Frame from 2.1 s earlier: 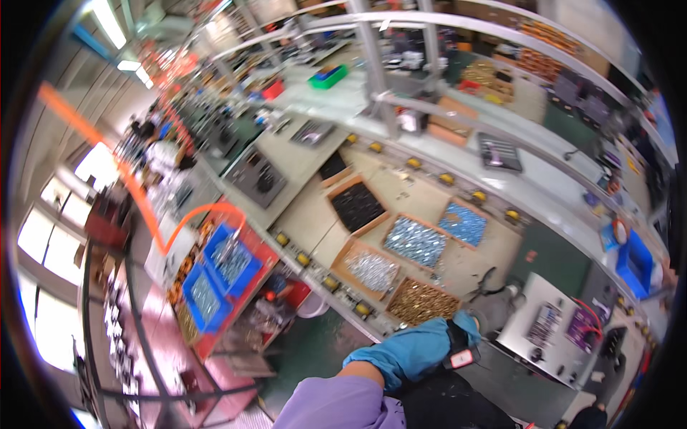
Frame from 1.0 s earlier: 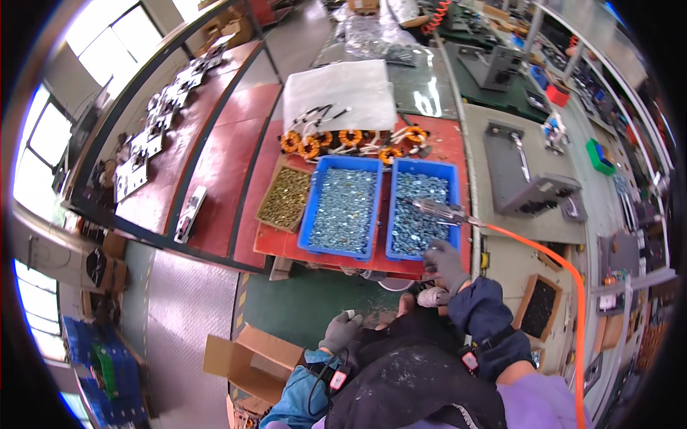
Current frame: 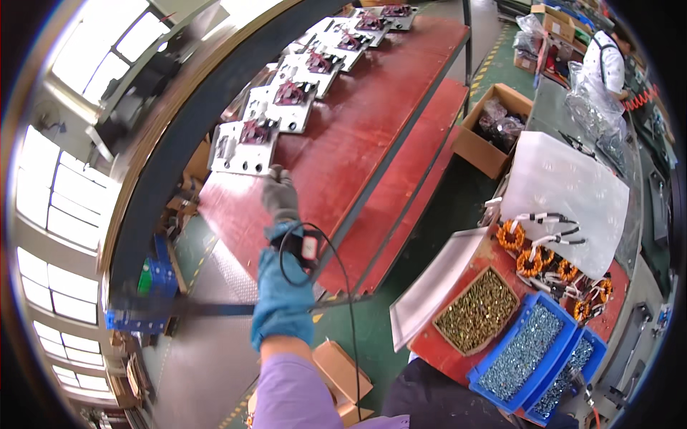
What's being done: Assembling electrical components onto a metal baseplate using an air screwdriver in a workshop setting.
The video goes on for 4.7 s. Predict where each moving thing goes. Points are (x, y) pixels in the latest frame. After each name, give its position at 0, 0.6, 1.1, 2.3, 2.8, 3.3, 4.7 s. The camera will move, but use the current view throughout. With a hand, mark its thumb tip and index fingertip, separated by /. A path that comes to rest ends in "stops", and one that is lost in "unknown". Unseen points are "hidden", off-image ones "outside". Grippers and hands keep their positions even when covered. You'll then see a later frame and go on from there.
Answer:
air screwdriver with orange hose: (581, 384) hidden hidden hidden hidden hidden (630, 354)
metal baseplate with circuit board: (244, 146) (260, 166) (427, 305) (601, 409) (574, 415) (589, 405) (589, 405)
left hand: (284, 170)/(280, 170) (279, 184)/(277, 186) (338, 366)/(334, 344) (566, 352)/(571, 333) (561, 354)/(567, 337) (497, 338)/(498, 329) (626, 296)/(623, 299)
right hand: (584, 384)/(579, 380) (570, 382)/(582, 375) (588, 347)/(594, 330) (604, 406)/(602, 395) (540, 387)/(549, 382) (570, 403)/(563, 399) (620, 375)/(626, 354)

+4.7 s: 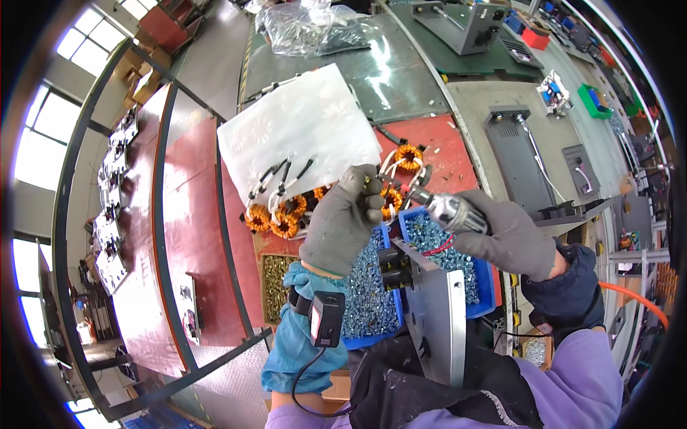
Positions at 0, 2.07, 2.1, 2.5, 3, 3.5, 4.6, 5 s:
air screwdriver with orange hose: (445, 209) (500, 287) (494, 287) (482, 287) (502, 285) (500, 285) hidden hidden
copper toroidal coil with white leads: (283, 224) (283, 224) (283, 224) (283, 224) (283, 224) (286, 222) (306, 261) (335, 287)
left hand: (352, 170)/(371, 168) (386, 261)/(383, 244) (381, 263)/(378, 246) (379, 268)/(379, 246) (289, 224)/(283, 225) (286, 223)/(280, 227) (299, 255)/(310, 247) (348, 277)/(325, 254)
right hand: (456, 245)/(458, 205) (496, 320)/(485, 271) (492, 321)/(481, 271) (492, 315)/(482, 269) (491, 316)/(482, 268) (488, 318)/(480, 270) (492, 311)/(481, 265) (490, 317)/(477, 275)

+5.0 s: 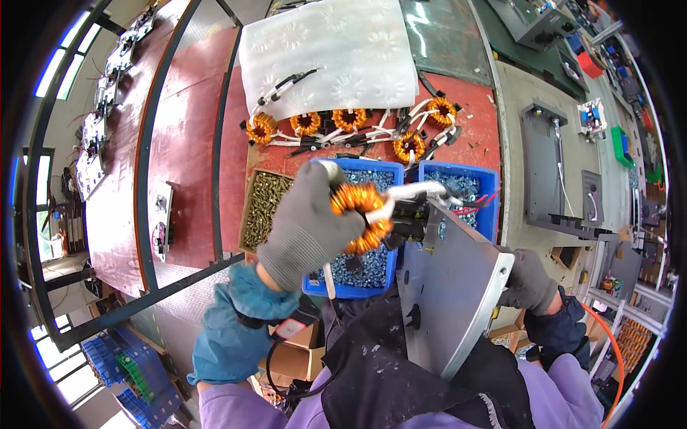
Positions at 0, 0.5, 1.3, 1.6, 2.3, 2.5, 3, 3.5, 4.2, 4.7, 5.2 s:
air screwdriver with orange hose: hidden hidden hidden hidden hidden hidden (487, 281) (485, 276) (508, 273) stops
metal baseplate with circuit board: (451, 284) (451, 284) (451, 284) (451, 284) (451, 284) (451, 284) (430, 277) (434, 280) (470, 298) stops
copper toroidal coil with white leads: (360, 218) (380, 245) (378, 238) (378, 247) (397, 265) (392, 270) (357, 260) (361, 262) (395, 274) stops
left hand: (356, 214)/(335, 181) (375, 247)/(366, 225) (375, 239)/(368, 216) (373, 249)/(370, 223) (388, 271)/(373, 242) (369, 276)/(370, 247) (351, 274)/(351, 243) (355, 271)/(351, 242) (350, 240)/(345, 235) (350, 244)/(353, 234) (317, 240)/(320, 229)
right hand: (484, 301)/(485, 254) (483, 300)/(488, 249) (486, 304)/(489, 256) (486, 305)/(489, 258) (505, 301)/(513, 260) (498, 304)/(504, 260) (499, 298)/(502, 255) (499, 305)/(501, 255) (497, 307)/(499, 258) (501, 303)/(501, 259) (495, 305)/(497, 259)

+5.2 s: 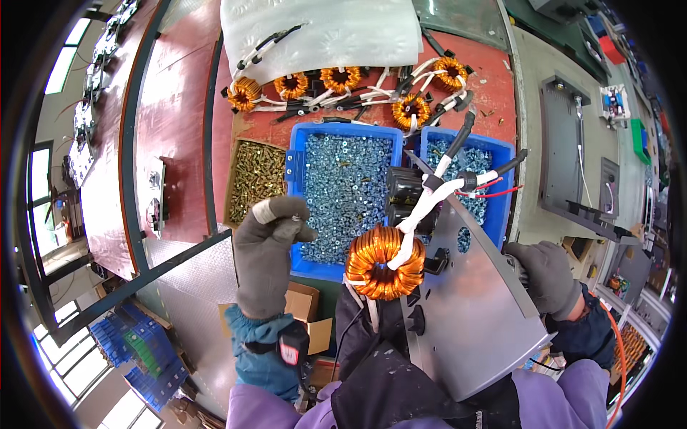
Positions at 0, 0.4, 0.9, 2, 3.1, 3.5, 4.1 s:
air screwdriver with orange hose: (517, 270) (516, 271) (505, 272) (502, 274) (508, 273) (508, 271) hidden
metal baseplate with circuit board: (470, 300) (470, 300) (473, 309) (473, 310) (474, 310) (470, 306) (503, 309)
left hand: (296, 220)/(299, 207) (405, 261)/(426, 245) (420, 280)/(426, 256) (428, 254)/(423, 235) (430, 259)/(430, 244) (420, 275)/(433, 254) (450, 221)/(447, 201)
right hand: (502, 302)/(509, 251) (501, 302)/(510, 251) (498, 300)/(507, 249) (497, 300)/(507, 249) (512, 292)/(518, 243) (520, 276)/(520, 241) (533, 266)/(534, 239)

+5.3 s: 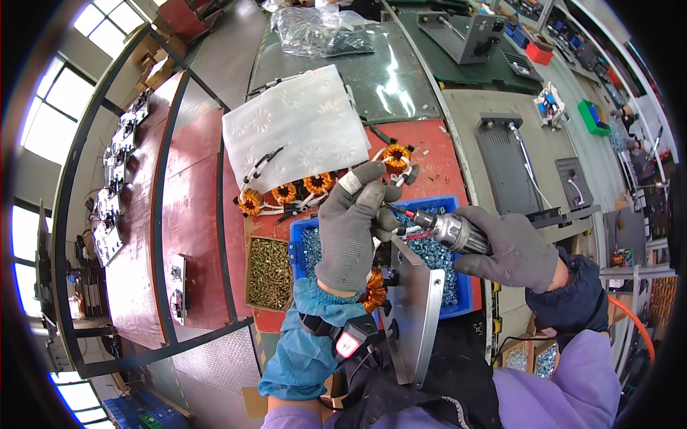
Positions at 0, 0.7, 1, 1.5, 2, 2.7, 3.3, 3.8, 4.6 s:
air screwdriver with orange hose: (453, 231) (506, 283) hidden hidden hidden hidden hidden hidden hidden
metal baseplate with circuit board: (413, 306) (413, 306) (413, 304) (422, 304) (426, 305) (443, 303) (443, 303) (443, 303) (452, 301)
left hand: (372, 185)/(377, 171) (362, 285)/(326, 240) (381, 309)/(352, 259) (383, 303)/(358, 264) (366, 298)/(349, 267) (340, 292)/(341, 277) (340, 310)/(339, 301) (384, 327)/(375, 321) (387, 331)/(387, 312)
right hand: (456, 268)/(460, 216) (504, 335)/(503, 271) (476, 358)/(466, 315) (481, 337)/(466, 311) (464, 334)/(451, 306) (472, 328)/(463, 314) (468, 335)/(455, 303) stops

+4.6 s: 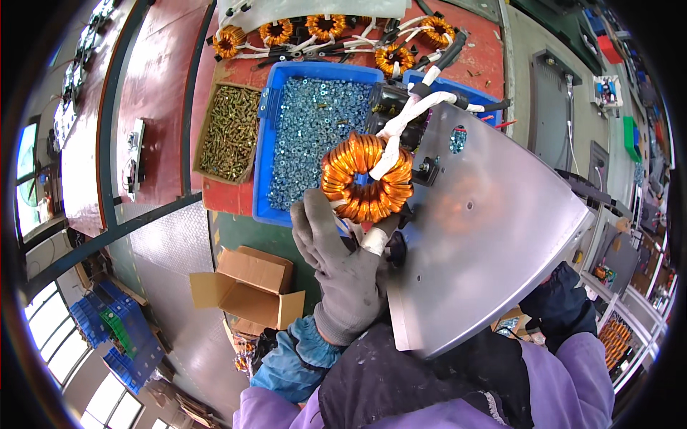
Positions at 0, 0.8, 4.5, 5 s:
metal baseplate with circuit board: (483, 231) (476, 231) (598, 111) hidden
left hand: (375, 240)/(386, 213) (367, 231)/(390, 215) (206, 154)/(202, 153) (162, 144)/(152, 143)
right hand: (467, 272)/(467, 226) (473, 270)/(466, 240) unknown

